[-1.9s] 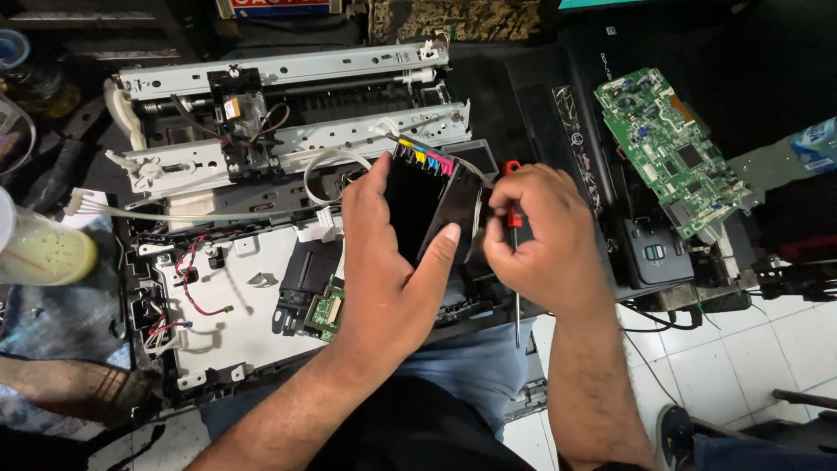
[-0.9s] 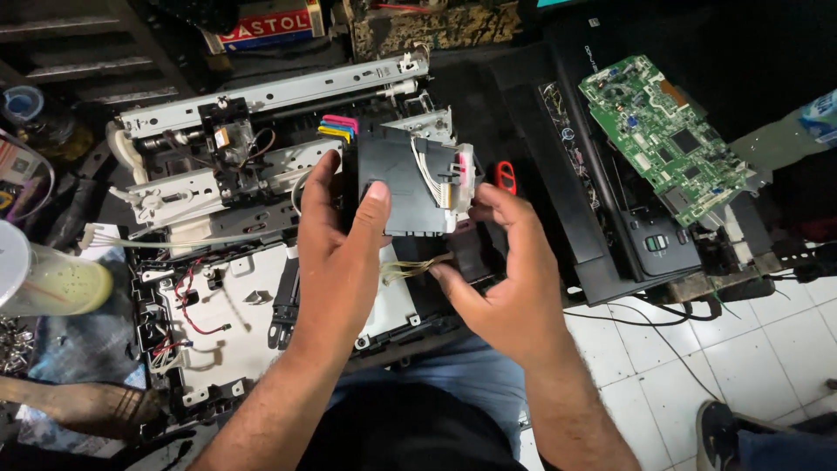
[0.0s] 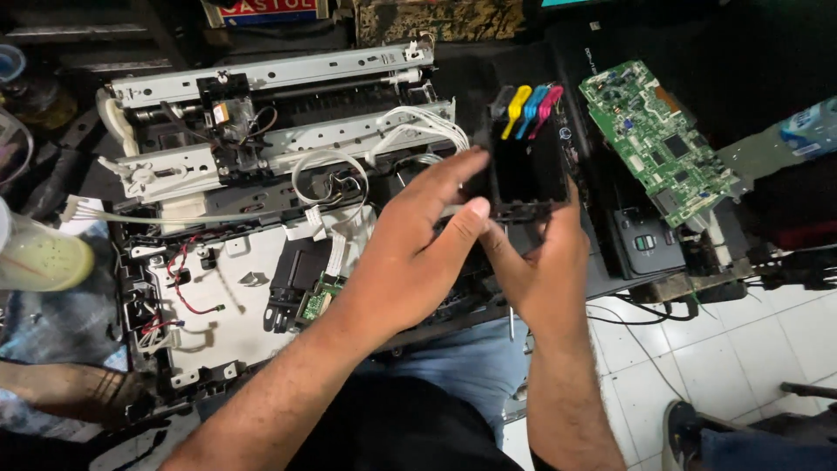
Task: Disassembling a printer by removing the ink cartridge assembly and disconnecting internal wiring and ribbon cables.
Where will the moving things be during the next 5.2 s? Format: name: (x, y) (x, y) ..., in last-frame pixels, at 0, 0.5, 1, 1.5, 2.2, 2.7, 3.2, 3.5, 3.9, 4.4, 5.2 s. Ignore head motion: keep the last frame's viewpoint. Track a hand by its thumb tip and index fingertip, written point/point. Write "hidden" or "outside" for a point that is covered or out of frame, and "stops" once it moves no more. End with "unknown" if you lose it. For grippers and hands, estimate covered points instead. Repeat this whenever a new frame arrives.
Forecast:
black ink cartridge holder with coloured levers: (527, 157) (505, 163) (509, 164) (507, 172) (499, 182) (502, 184) (506, 179) (503, 167) (428, 161) (406, 151) (402, 156)
left hand: (481, 206)/(485, 153) (433, 207)/(434, 171) (440, 191)/(449, 189) (438, 192)/(448, 186) (416, 206)/(432, 202) (426, 205)/(450, 181) (429, 186)/(434, 206) (453, 172)/(432, 219) (435, 170)/(425, 158) (368, 152)/(394, 149) (369, 165)/(391, 165)
right hand: (475, 223)/(536, 162) (492, 209)/(525, 171) (481, 218)/(516, 185) (468, 223)/(523, 175) (463, 235)/(539, 144) (468, 236)/(520, 151) (482, 236)/(555, 145) (465, 228)/(523, 123) (441, 238)/(484, 83) (429, 232)/(483, 122) (455, 197)/(463, 196)

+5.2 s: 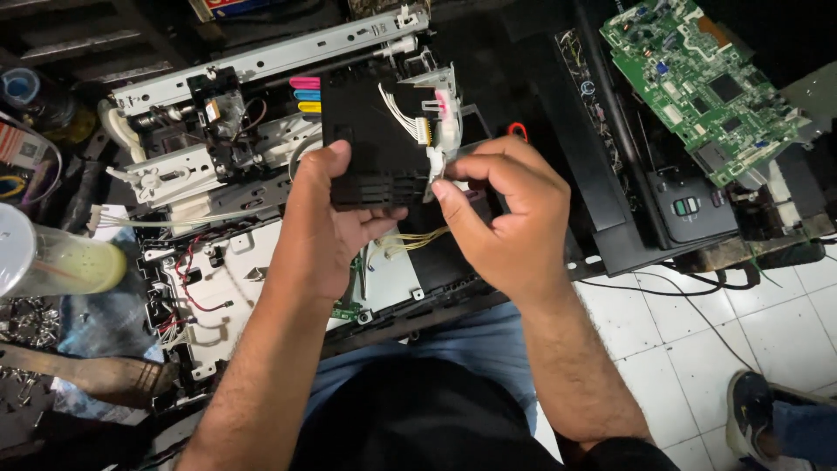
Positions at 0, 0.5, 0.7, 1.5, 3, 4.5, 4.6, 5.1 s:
black ink cartridge holder with coloured levers: (382, 139) (383, 140) (382, 145) (366, 143) (367, 186) (401, 184) (402, 184) (396, 176)
red-handled screwdriver: (517, 132) (517, 132) (517, 132) (517, 132) hidden (520, 160) (517, 159) (522, 137)
beige comb-shaped sensor board with yellow wires: (445, 177) (457, 180) (464, 168) (438, 252) stops
left hand: (343, 153)/(374, 149) (369, 163)/(365, 148) (360, 167)/(377, 153) (325, 159)/(337, 135) (263, 297)/(214, 207) (448, 227)/(401, 136) (446, 229)/(400, 137) (438, 227)/(387, 127)
right hand: (440, 178)/(448, 176) (471, 166)/(467, 180) (479, 168)/(476, 181) (444, 249)/(452, 227) (378, 205)/(425, 128) (518, 176)/(526, 130) (514, 177)/(523, 130) (471, 194)/(461, 184)

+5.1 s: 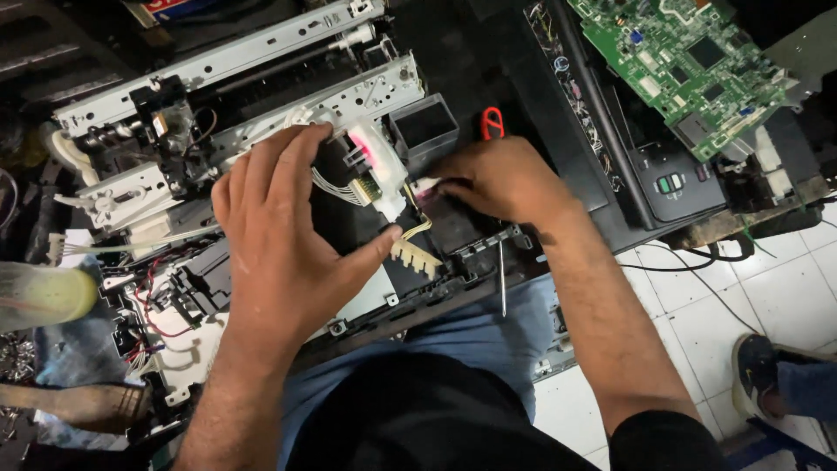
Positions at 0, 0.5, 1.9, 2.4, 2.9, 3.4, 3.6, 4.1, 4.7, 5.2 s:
right hand: (444, 191)/(434, 180) (438, 186)/(428, 180) (447, 189)/(432, 183) (451, 185)/(438, 180) (452, 197)/(441, 184) (443, 182)/(440, 184) (441, 182)/(444, 177) (441, 181)/(445, 182) (493, 167)/(469, 159) (510, 178)/(515, 182)

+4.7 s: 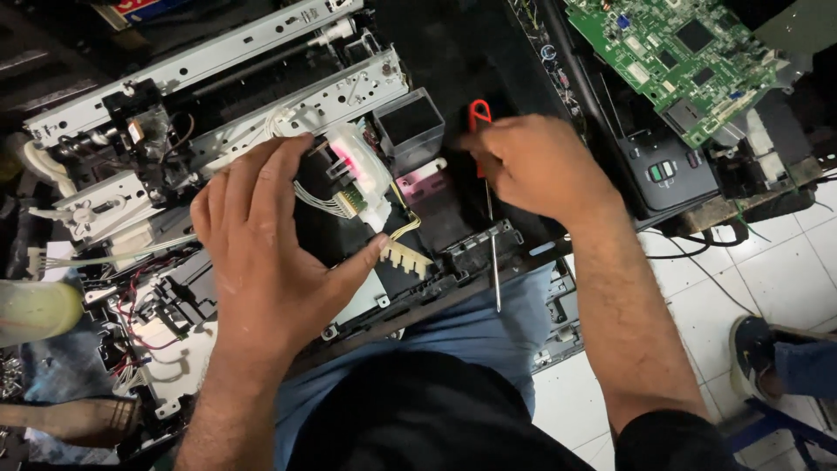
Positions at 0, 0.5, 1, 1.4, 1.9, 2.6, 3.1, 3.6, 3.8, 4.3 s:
black ink cartridge holder with coloured levers: (333, 196) (331, 192) (357, 162) (365, 168) (369, 180) (373, 194) stops
red-handled screwdriver: (481, 137) (481, 137) (481, 158) (524, 146) (794, 91) outside (823, 83) (691, 73) stops
left hand: (391, 234)/(307, 143) (387, 236)/(306, 140) (428, 186)/(313, 113) (433, 201)/(326, 121) (429, 215)/(333, 128) (417, 239)/(346, 146) (424, 235)/(344, 153) stops
right hand: (481, 158)/(456, 151) (499, 169)/(504, 172) (491, 192)/(499, 132) (525, 182)/(533, 103) (701, 186)/(688, 60) outside outside (800, 12)/outside (799, 26)/outside (798, 25)/outside

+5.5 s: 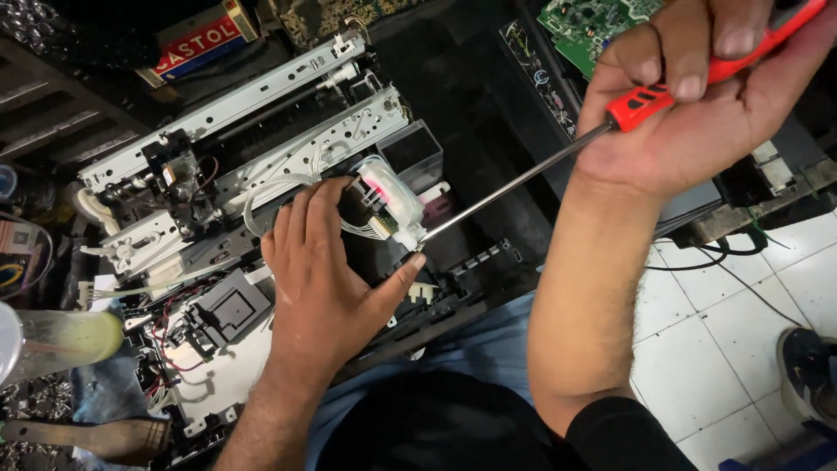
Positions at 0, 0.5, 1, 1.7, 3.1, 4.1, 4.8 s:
red-handled screwdriver: (634, 110) (617, 91) (607, 76) (608, 88) (615, 99) (636, 131) (653, 166)
right hand: (825, 29)/(743, 49) outside/(705, 24) outside outside (733, 1)/outside (792, 59)/(773, 26) (719, 121)/(749, 94)

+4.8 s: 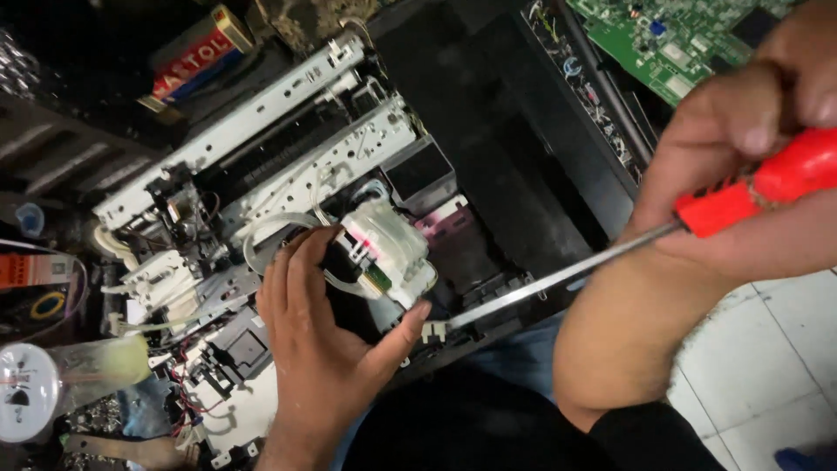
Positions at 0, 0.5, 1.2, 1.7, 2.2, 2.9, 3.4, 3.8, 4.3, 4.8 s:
black ink cartridge holder with coloured levers: (369, 272) (367, 278) (368, 274) (370, 276) (370, 276) (375, 270) (377, 256) (386, 261) (383, 270) (365, 302)
red-handled screwdriver: (706, 213) (691, 195) (671, 171) (669, 167) (639, 146) (641, 210) (570, 265) (575, 242) (671, 182) (356, 250)
left hand: (422, 305)/(335, 235) (422, 305)/(331, 236) (420, 309)/(336, 235) (424, 310)/(336, 237) (425, 309)/(339, 237) (430, 303)/(343, 226) (424, 275)/(349, 214) (428, 282)/(358, 215) (427, 304)/(351, 227) (406, 312)/(325, 258)

